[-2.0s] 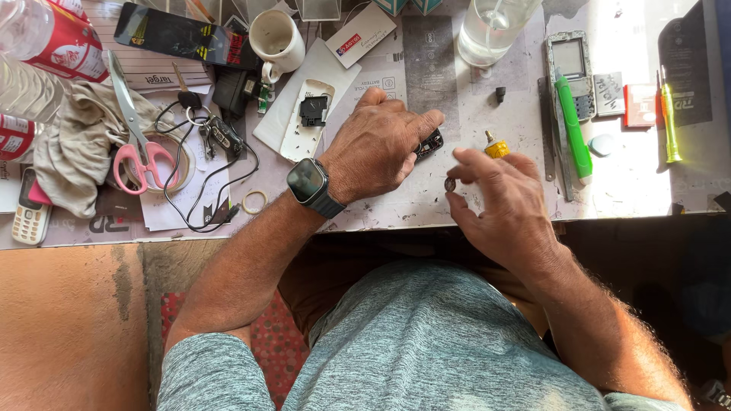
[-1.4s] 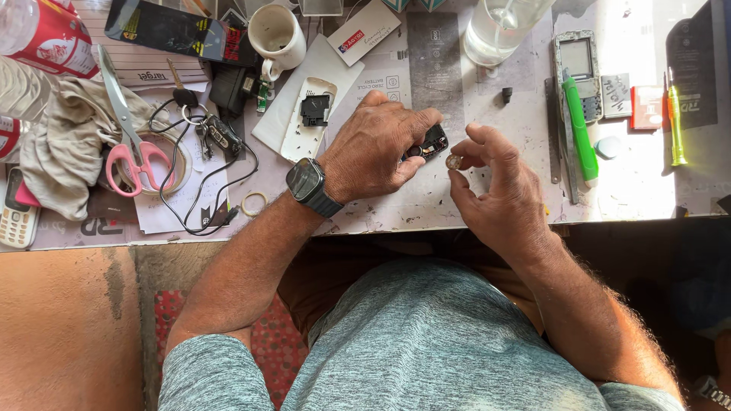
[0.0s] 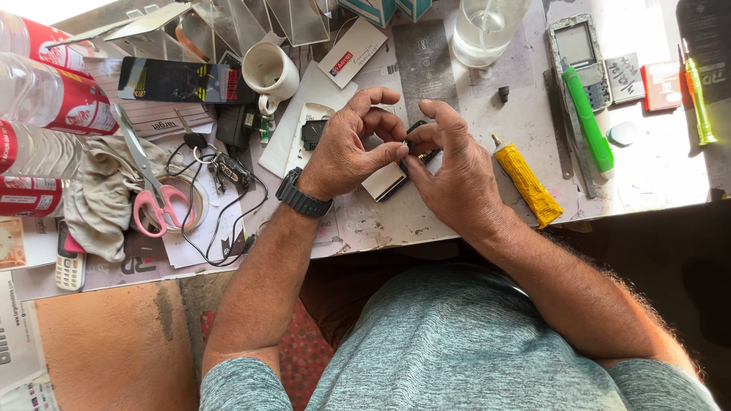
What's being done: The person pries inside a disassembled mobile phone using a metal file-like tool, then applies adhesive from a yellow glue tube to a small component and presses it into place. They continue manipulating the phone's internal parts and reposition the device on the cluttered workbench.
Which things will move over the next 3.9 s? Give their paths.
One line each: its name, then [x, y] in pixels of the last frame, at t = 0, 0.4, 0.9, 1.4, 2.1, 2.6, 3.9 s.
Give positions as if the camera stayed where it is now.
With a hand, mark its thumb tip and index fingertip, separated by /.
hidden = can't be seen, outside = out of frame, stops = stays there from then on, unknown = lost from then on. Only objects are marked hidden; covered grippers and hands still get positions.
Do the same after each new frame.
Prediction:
left hand: [407, 153]/[398, 98] [400, 152]/[393, 103] [399, 148]/[397, 110] [399, 137]/[404, 110] [405, 148]/[406, 107] [400, 152]/[400, 98] [401, 152]/[404, 102]
right hand: [406, 159]/[426, 103] [401, 159]/[424, 107] [403, 157]/[425, 106] [413, 148]/[440, 89] [413, 149]/[443, 85] [422, 145]/[451, 85] [422, 156]/[434, 91]

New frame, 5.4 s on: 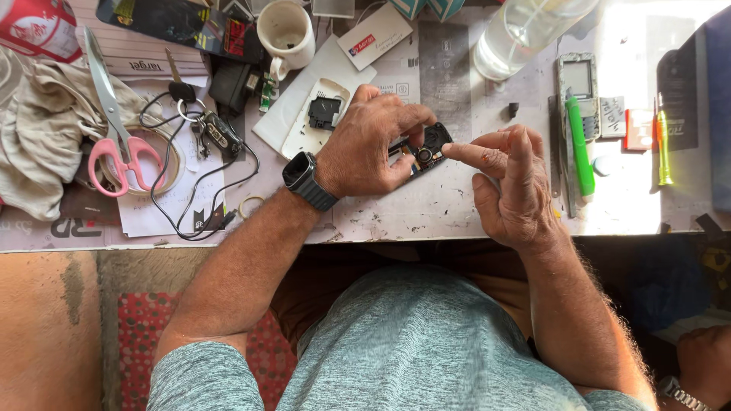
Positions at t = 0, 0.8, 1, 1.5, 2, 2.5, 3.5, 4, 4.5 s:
disassembled black mobile phone: [420, 152] [420, 153] [421, 152] [420, 155] [440, 162] stops
yellow glue tube: [540, 198] [540, 198] [540, 198] [540, 198] [531, 198] [597, 216] [622, 208] [610, 210] [598, 209]
small black glue cap: [513, 110] [513, 110] [513, 110] [513, 110] [513, 110] [518, 122] [528, 147] [522, 156] [552, 170]
left hand: [408, 154]/[434, 125] [423, 172]/[444, 145] [426, 168]/[443, 148] [424, 160]/[432, 125] [442, 153]/[454, 122] [499, 117]/[494, 105] [511, 136]/[520, 136] [515, 148]/[509, 146] [561, 175]/[542, 156]
right hand: [479, 167]/[523, 127] [474, 183]/[520, 151] [468, 198]/[510, 159] [477, 231]/[492, 209] [505, 204]/[555, 160] [548, 209]/[684, 179] [541, 186]/[684, 169] [538, 186]/[656, 177] [535, 187]/[647, 180]

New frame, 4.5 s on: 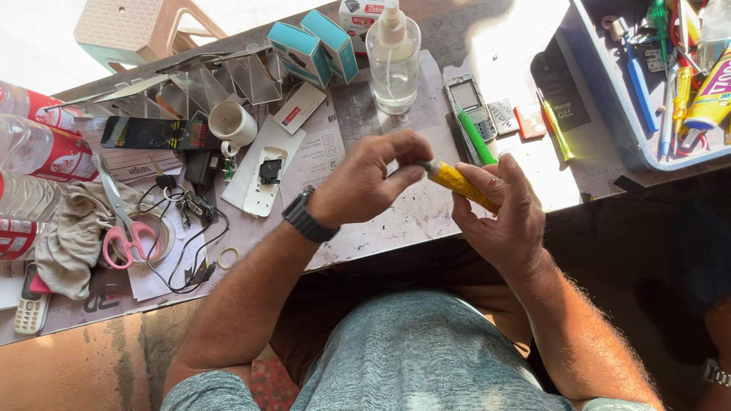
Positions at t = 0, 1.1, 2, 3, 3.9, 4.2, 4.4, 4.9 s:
yellow glue tube: [463, 186] [537, 189] [583, 148] stops
small black glue cap: [424, 166] [512, 148] hidden [567, 110] stops
left hand: [438, 168]/[436, 157] [521, 132]/[518, 151] [515, 96]/[510, 80] [354, 194]/[343, 171] [400, 216]/[389, 187] [401, 214]/[391, 192] [409, 215]/[401, 200] [410, 269]/[430, 221]
right hand: [457, 186]/[507, 154] outside/[724, 161] [720, 205]/[595, 145] [448, 240]/[413, 153] [450, 244]/[420, 152] [450, 244]/[419, 152] [453, 243]/[428, 150] [567, 270]/[553, 155]

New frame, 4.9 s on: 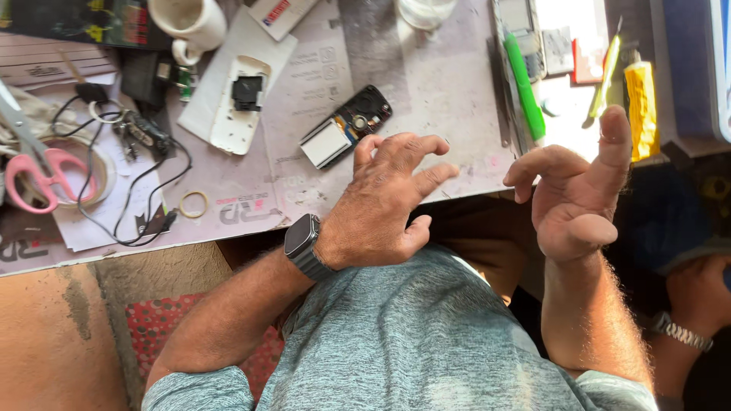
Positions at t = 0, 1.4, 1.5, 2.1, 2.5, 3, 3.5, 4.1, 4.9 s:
disassembled black mobile phone: [346, 127] [346, 127] [346, 127] [346, 127] [346, 127] [366, 109] [375, 111] [357, 119] [346, 137]
small round speaker component: [359, 122] [359, 122] [359, 122] [359, 122] [359, 122] [359, 122] [364, 117] [371, 111] [369, 102]
left hand: [419, 224]/[451, 174] [411, 216]/[418, 185] [426, 208]/[430, 192] [401, 135]/[393, 134] [370, 107]/[347, 112] [375, 115]/[365, 106] [373, 125]/[386, 99] [370, 115]/[371, 82] [364, 102]/[366, 78]
right hand: [608, 246]/[614, 109] [647, 208]/[522, 159] [614, 188]/[485, 151] [596, 176]/[455, 118] [423, 157]/[433, 78] [408, 115]/[412, 39] [408, 127]/[417, 53] [380, 126]/[388, 38] [375, 117]/[384, 26]

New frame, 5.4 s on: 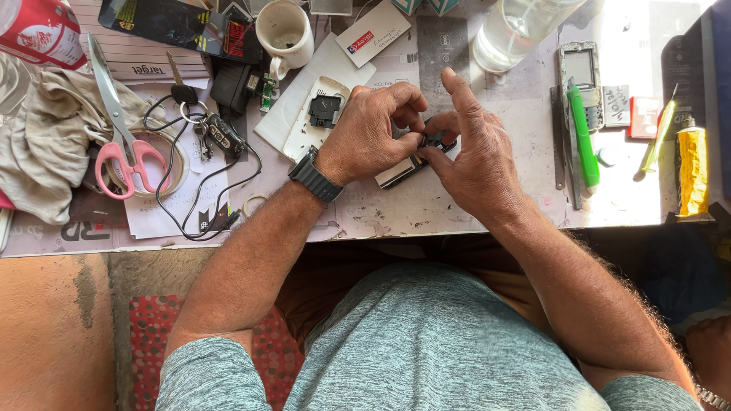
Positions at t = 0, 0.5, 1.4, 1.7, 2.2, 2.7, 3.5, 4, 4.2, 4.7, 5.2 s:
right hand: [422, 151]/[452, 73] [421, 153]/[447, 76] [418, 153]/[439, 82] [418, 153]/[445, 80] [418, 155]/[444, 79] [420, 155]/[442, 80] [418, 152]/[446, 82] [419, 154]/[441, 83] [419, 154]/[439, 84] [421, 154]/[450, 80] [425, 155]/[459, 82]

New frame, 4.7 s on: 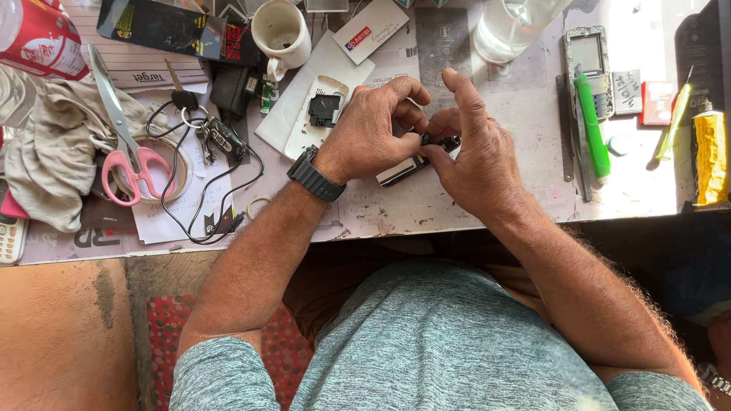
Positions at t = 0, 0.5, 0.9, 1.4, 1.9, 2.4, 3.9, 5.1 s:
disassembled black mobile phone: [410, 162] [417, 158] [422, 153] [424, 153] [424, 156] [376, 163] stops
small round speaker component: [427, 138] [431, 138] [440, 139] [440, 139] [439, 144] [439, 142] [439, 142] [473, 172]
left hand: [413, 138]/[426, 105] [418, 134]/[428, 104] [423, 128]/[429, 104] [423, 132]/[432, 107] [421, 132]/[429, 106] [424, 119]/[427, 96] [457, 174]/[455, 146] [467, 166]/[453, 137]
right hand: [425, 149]/[452, 71] [429, 149]/[462, 72] [444, 151]/[477, 77] [453, 155]/[479, 80] [445, 149]/[466, 78] [477, 151]/[512, 80] [536, 253]/[536, 226] [478, 200]/[481, 177]

